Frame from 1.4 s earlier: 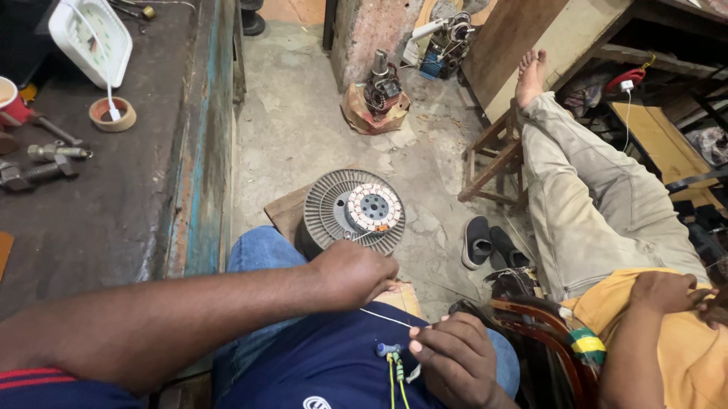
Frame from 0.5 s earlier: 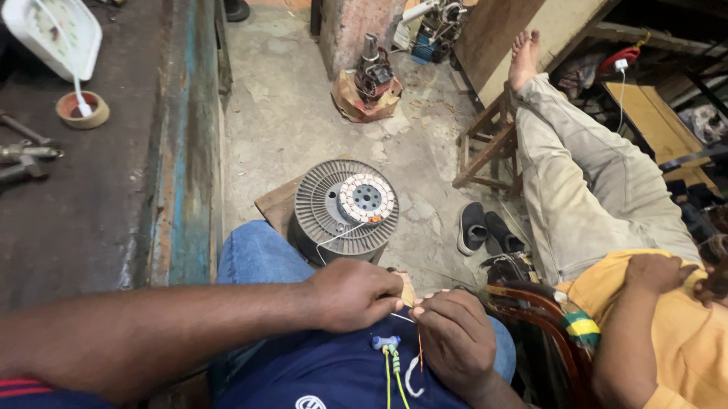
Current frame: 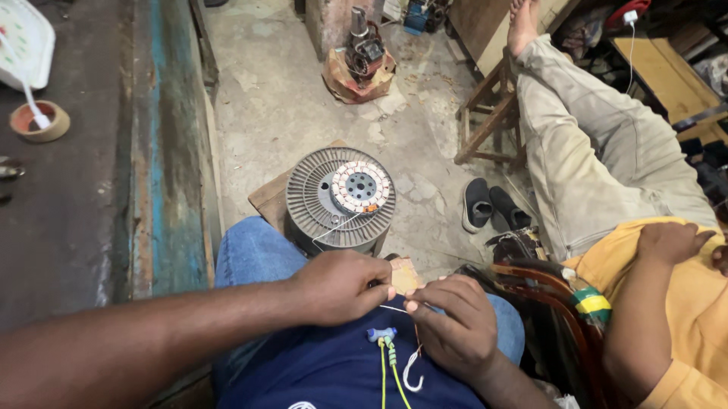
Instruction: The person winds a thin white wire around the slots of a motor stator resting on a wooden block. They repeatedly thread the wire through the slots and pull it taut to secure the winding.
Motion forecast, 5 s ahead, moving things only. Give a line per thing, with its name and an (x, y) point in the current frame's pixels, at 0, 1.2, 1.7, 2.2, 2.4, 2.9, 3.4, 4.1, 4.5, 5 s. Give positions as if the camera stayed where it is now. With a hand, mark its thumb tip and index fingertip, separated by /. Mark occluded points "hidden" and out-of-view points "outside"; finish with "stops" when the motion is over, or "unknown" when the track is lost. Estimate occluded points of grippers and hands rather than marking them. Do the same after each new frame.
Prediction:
thin white lacing wire: (392, 308) (367, 255) (368, 253) (370, 259) (370, 260) (370, 262) (374, 269) (378, 276) (379, 278) (382, 286)
left hand: (393, 297)/(380, 290) (325, 252)/(310, 241) (325, 259)/(308, 245) (327, 262)/(312, 249) (325, 262)/(311, 250) (325, 265)/(312, 250) (326, 269)/(314, 253) (327, 271)/(314, 257) (331, 271)/(335, 243) (330, 274)/(342, 245)
right hand: (412, 308)/(411, 304) (387, 207)/(390, 202) (384, 210)/(383, 206) (383, 214)/(381, 209) (384, 219)/(381, 214) (380, 219)/(381, 217) (387, 212)/(384, 209) (388, 211)/(385, 207) (383, 212)/(382, 208) (382, 214)/(381, 209)

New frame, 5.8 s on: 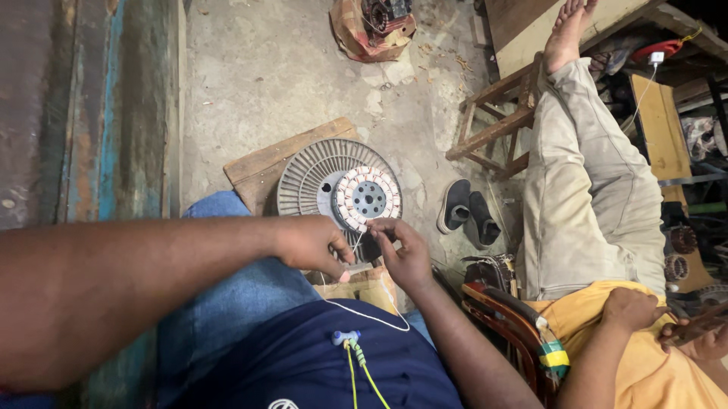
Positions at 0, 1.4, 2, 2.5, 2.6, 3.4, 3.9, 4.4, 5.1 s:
thin white lacing wire: (362, 315) (351, 310) (348, 312) (348, 312) (348, 312) (344, 314) (336, 311) (318, 304) (337, 239)
left hand: (341, 283)/(346, 264) (351, 271)/(353, 246) (347, 236)/(347, 233) (337, 232)/(330, 222) (337, 239)/(327, 224) (341, 235)/(330, 214) (326, 231)/(320, 215) (310, 255)/(307, 247) (316, 277)/(295, 268)
right hand: (378, 233)/(376, 226) (370, 230)/(371, 222) (369, 228)/(370, 220) (372, 232)/(383, 222) (368, 239)/(376, 234) (354, 241)/(364, 240) (371, 247)/(375, 240) (376, 273)/(382, 269) (408, 300)/(409, 295)

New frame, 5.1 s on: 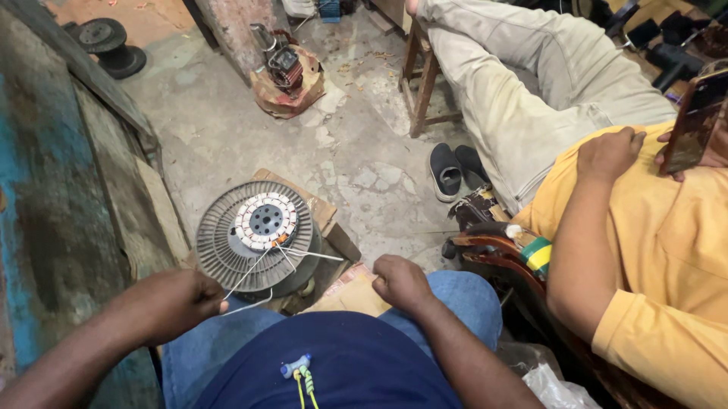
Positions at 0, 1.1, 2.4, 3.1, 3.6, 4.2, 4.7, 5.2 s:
thin white lacing wire: (253, 268) (354, 250) (310, 220) (321, 228) (299, 244) (314, 244) (306, 253) (305, 248)
left hand: (226, 309)/(210, 312) (246, 261)/(245, 243) (266, 264)/(283, 232) (248, 220)/(240, 180) (264, 276)/(271, 255) (272, 267)/(278, 253) (286, 264)/(285, 245) (285, 257)/(286, 247)
right hand: (380, 280)/(380, 275) (447, 263)/(456, 270) (317, 264)/(313, 248) (311, 245)/(310, 242) (308, 227)/(309, 226) (320, 267)/(318, 266) (310, 277)/(308, 278) (303, 271)/(299, 271)

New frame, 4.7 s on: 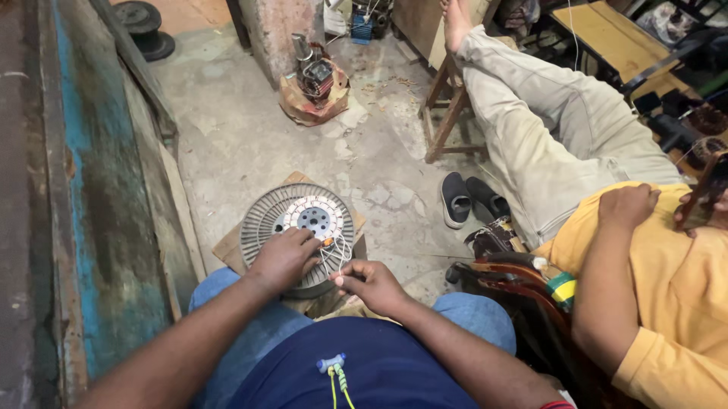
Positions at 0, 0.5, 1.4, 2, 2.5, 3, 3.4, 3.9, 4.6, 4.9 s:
thin white lacing wire: (338, 257) (337, 252) (336, 247) (353, 241) (333, 256) (345, 262) (396, 266) (325, 253) (331, 270) (323, 268)
left hand: (317, 265)/(318, 245) (317, 257)/(319, 248) (317, 251)/(315, 247) (317, 243)/(312, 236) (316, 241)/(312, 236) (317, 242)/(311, 238) (317, 242)/(311, 239) (314, 241)/(306, 238) stops
right hand: (339, 281)/(336, 281) (333, 273)/(328, 273) (345, 258)/(342, 253) (376, 244)/(391, 230) (331, 273)/(330, 251) (366, 275)/(366, 272) (462, 275)/(467, 265) (329, 270)/(332, 252) (352, 293)/(354, 290) (337, 301)/(328, 296)

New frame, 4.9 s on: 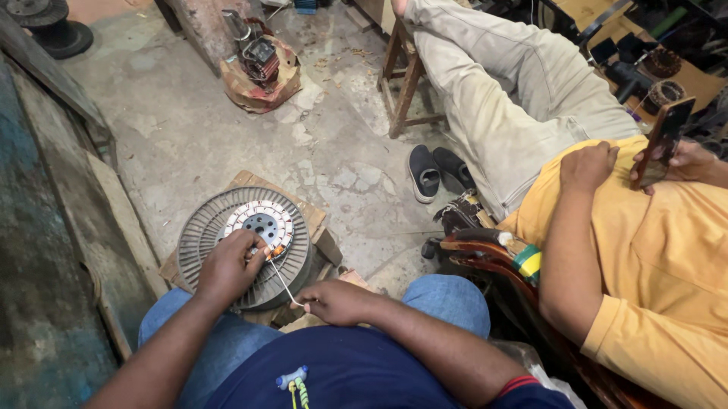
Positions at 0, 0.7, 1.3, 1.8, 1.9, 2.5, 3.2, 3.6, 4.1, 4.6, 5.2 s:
thin white lacing wire: (282, 279) (277, 254) (276, 262) (274, 267) (275, 267) (277, 267) (278, 270) (281, 268) (278, 267) (285, 266) (297, 277)
left hand: (267, 252)/(257, 246) (268, 264)/(267, 252) (268, 263)/(268, 254) (267, 263)/(265, 254) (269, 263)/(266, 253) (271, 257)/(270, 226) (272, 256)/(272, 232) stops
right hand: (302, 311)/(292, 307) (284, 261)/(270, 259) (292, 271)/(280, 273) (292, 270)/(282, 275) (292, 271)/(282, 276) (285, 283)/(280, 290) (290, 280)/(285, 286) (293, 277)/(288, 284) (293, 277)/(288, 282) (300, 280)/(296, 284) (329, 295)/(320, 300)

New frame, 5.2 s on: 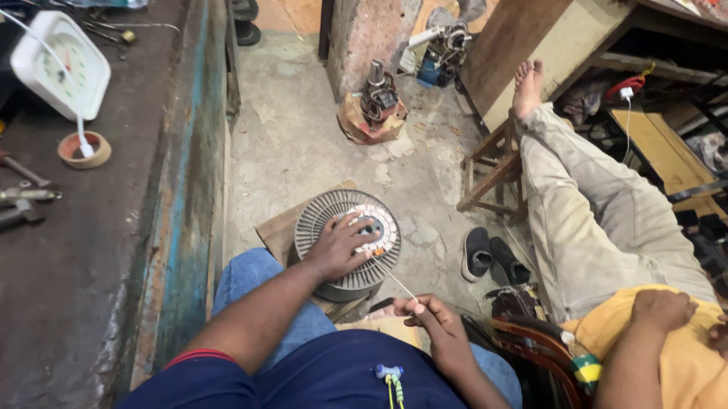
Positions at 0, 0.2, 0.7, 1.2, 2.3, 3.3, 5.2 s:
thin white lacing wire: (396, 279) (408, 296) (402, 310) (406, 303) (399, 307) (407, 317) hidden
left hand: (368, 256)/(378, 235) (365, 267)/(379, 236) (374, 262)/(380, 232) (368, 256)/(371, 244) (362, 258)/(360, 250) (365, 255)/(364, 249) (368, 249)/(365, 245)
right hand: (419, 306)/(407, 307) (438, 338)/(427, 340) (434, 377)/(424, 372) (429, 371)/(418, 368) (424, 379)/(412, 376) (428, 398)/(417, 385) unknown

